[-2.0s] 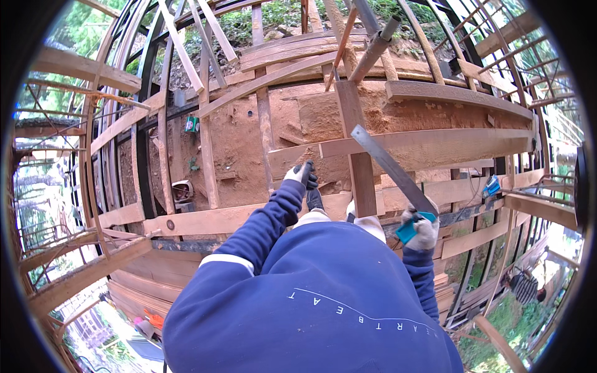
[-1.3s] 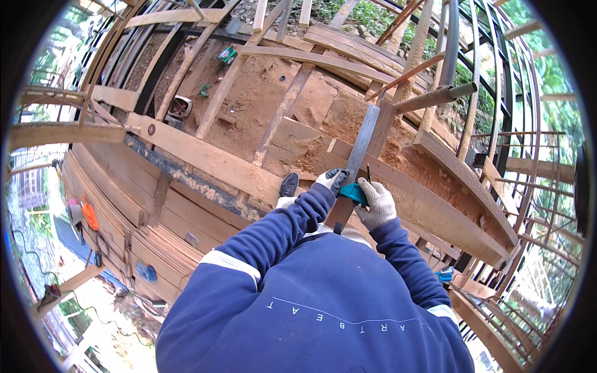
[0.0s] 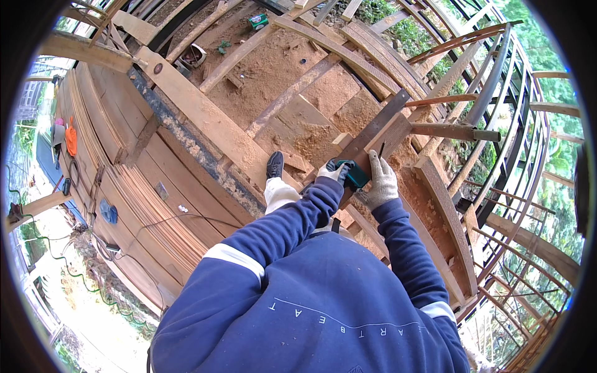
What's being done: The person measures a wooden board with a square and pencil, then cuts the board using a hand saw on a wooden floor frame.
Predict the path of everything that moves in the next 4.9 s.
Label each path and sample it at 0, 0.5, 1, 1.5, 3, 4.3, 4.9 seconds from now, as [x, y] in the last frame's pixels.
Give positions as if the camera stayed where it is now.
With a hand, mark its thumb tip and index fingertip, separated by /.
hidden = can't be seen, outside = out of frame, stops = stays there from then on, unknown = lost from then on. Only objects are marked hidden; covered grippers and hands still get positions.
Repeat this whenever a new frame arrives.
dark pencil: [382, 151] [381, 151] [381, 150] [381, 151] [370, 147] [358, 138] [358, 136]
right hand: [358, 190]/[374, 153] [358, 191]/[373, 153] [359, 191]/[373, 153] [357, 191]/[373, 153] [370, 152]/[366, 140] [359, 138]/[357, 135] [358, 137]/[355, 134]

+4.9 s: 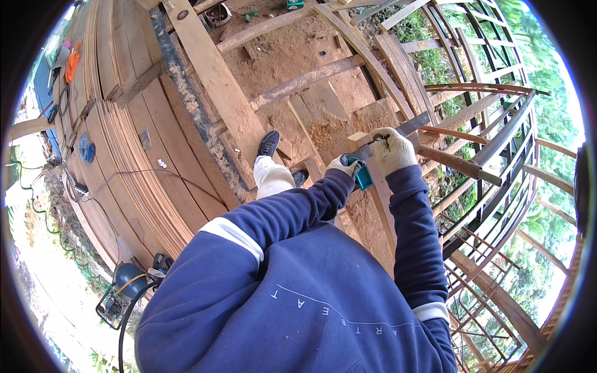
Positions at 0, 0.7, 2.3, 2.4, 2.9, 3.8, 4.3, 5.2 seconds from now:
metal try square with teal handle: [368, 150] [370, 149] [287, 95] [304, 110] [398, 202] [351, 293] [285, 293] [162, 272]
dark pencil: [376, 139] [380, 137] [287, 263] [284, 254] hidden hidden hidden hidden
left hand: [359, 162]/[354, 161] [360, 162]/[353, 162] [264, 119]/[272, 118] [277, 114]/[281, 117] [376, 167]/[383, 174] [337, 274]/[337, 280] [300, 249]/[297, 250] [286, 243]/[287, 240]
right hand: [376, 140]/[373, 136] [385, 137]/[381, 131] [290, 265]/[289, 259] [284, 258]/[284, 252] [319, 240]/[342, 238] [308, 278]/[316, 278] [263, 266]/[260, 269] [171, 259]/[166, 254]

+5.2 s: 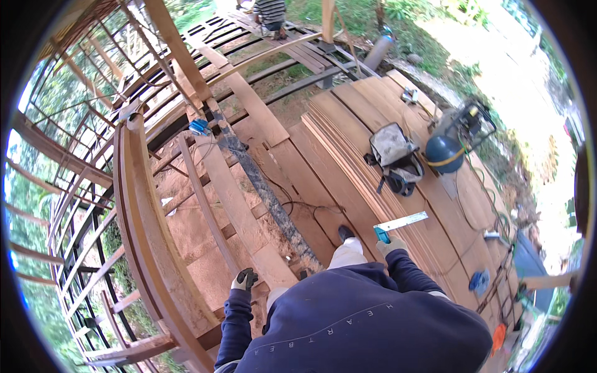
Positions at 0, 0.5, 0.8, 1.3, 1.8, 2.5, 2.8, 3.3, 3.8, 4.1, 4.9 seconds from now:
metal try square with teal handle: [398, 224] [421, 163] hidden hidden hidden hidden hidden hidden hidden hidden hidden
long grooved wooden board: [147, 244] [147, 244] [147, 244] [147, 244] [147, 244] [147, 244] [131, 203] [138, 191] [132, 179] [137, 163] [58, 217]
left hand: [251, 273]/[252, 269] [293, 257]/[291, 258] [292, 272]/[294, 274] [284, 263]/[286, 267] [225, 250]/[228, 249] [169, 245]/[172, 255] [165, 260]/[149, 278] [172, 281]/[165, 292] [168, 251]/[163, 267] [180, 226]/[181, 246] [179, 216]/[178, 231]
right hand: [381, 246]/[388, 246] [408, 164]/[412, 169] [361, 145]/[354, 128] [312, 27]/[301, 26] [150, 35]/[134, 38] [214, 143]/[215, 146] [181, 151]/[183, 152] [190, 170]/[196, 171] [146, 170]/[149, 179] [146, 175]/[147, 179] [79, 211]/[79, 207]

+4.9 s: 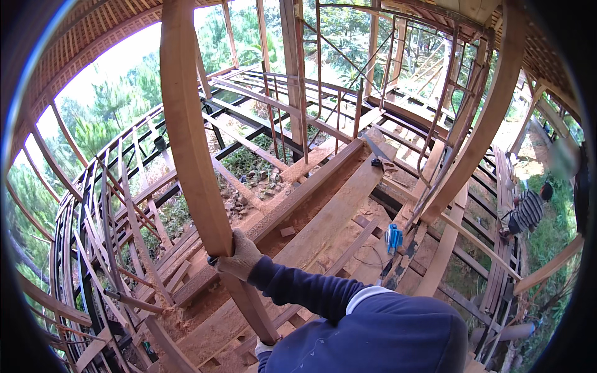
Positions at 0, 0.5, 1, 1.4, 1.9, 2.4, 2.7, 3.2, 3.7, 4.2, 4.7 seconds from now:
long grooved wooden board: [198, 177] [129, 227] [152, 350] [188, 353] [189, 350] [218, 330] [244, 309] [259, 292] [258, 287] [257, 286] [261, 283]
left hand: [286, 337]/[271, 331] [255, 319]/[232, 305] [233, 336]/[219, 327] [218, 348]/[220, 340] [210, 336]/[220, 329] [210, 334]/[232, 337] [215, 339]/[232, 349] [277, 306]/[278, 310] [312, 263]/[302, 257] [300, 270]/[281, 255] [302, 270]/[285, 258]
right hand: [217, 260]/[225, 240] [189, 300]/[188, 271] [276, 336]/[254, 307] [323, 298]/[314, 284] [291, 286]/[277, 272] [274, 285]/[265, 269] [289, 304]/[288, 290] [378, 320]/[381, 321] [395, 253]/[394, 251] [346, 237]/[345, 228] [290, 236]/[287, 231]

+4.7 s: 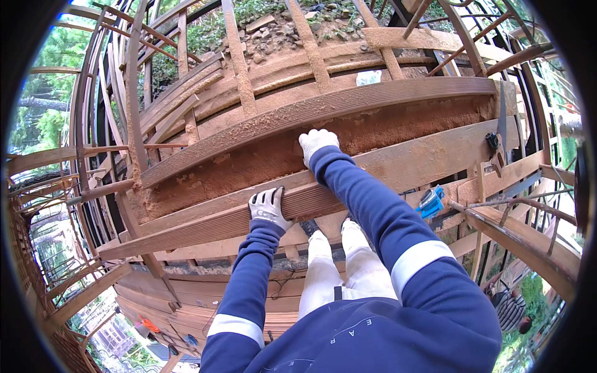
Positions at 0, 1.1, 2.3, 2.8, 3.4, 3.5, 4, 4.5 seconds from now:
long grooved wooden board: [224, 222] [221, 213] [247, 214] [245, 215] [237, 212] [237, 214] [240, 213] [249, 211]
hand saw with wooden handle: [502, 131] [502, 131] [510, 153] [495, 197] [390, 204] [384, 206] [373, 215] [373, 222]
left hand: [292, 217]/[279, 188] [284, 206]/[270, 176] [325, 174]/[315, 167] [327, 195]/[320, 157] [334, 196]/[327, 160] [335, 197]/[328, 161] [349, 163]/[339, 162] [345, 163]/[335, 160]
right hand: [307, 155]/[307, 142] [380, 223]/[395, 213] [505, 157]/[511, 157] [484, 250]/[491, 242] [395, 270]/[406, 255] [391, 269]/[402, 254] [378, 269]/[389, 255] [373, 276]/[390, 253]

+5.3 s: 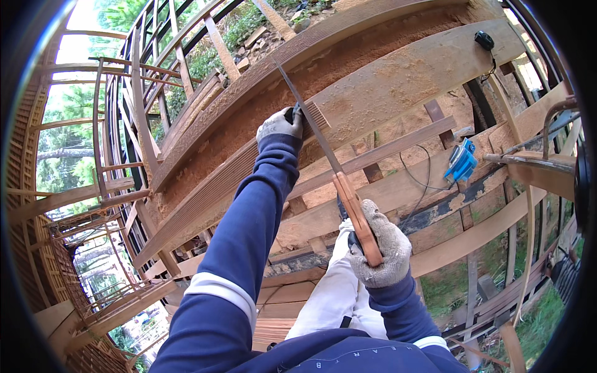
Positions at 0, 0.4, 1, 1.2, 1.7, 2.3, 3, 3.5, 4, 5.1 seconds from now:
hand saw with wooden handle: [331, 159] [335, 156] [342, 158] [343, 154] [333, 157] [331, 152] [334, 150] [344, 163] [340, 153] [351, 168]
right hand: [357, 248]/[370, 210] [368, 245]/[384, 204] [375, 249]/[393, 208] [371, 242]/[393, 202] [361, 257]/[392, 205] [370, 241]/[387, 200] [372, 241]/[389, 198] [380, 250]/[393, 210] [372, 246]/[392, 206] [380, 254]/[397, 214]

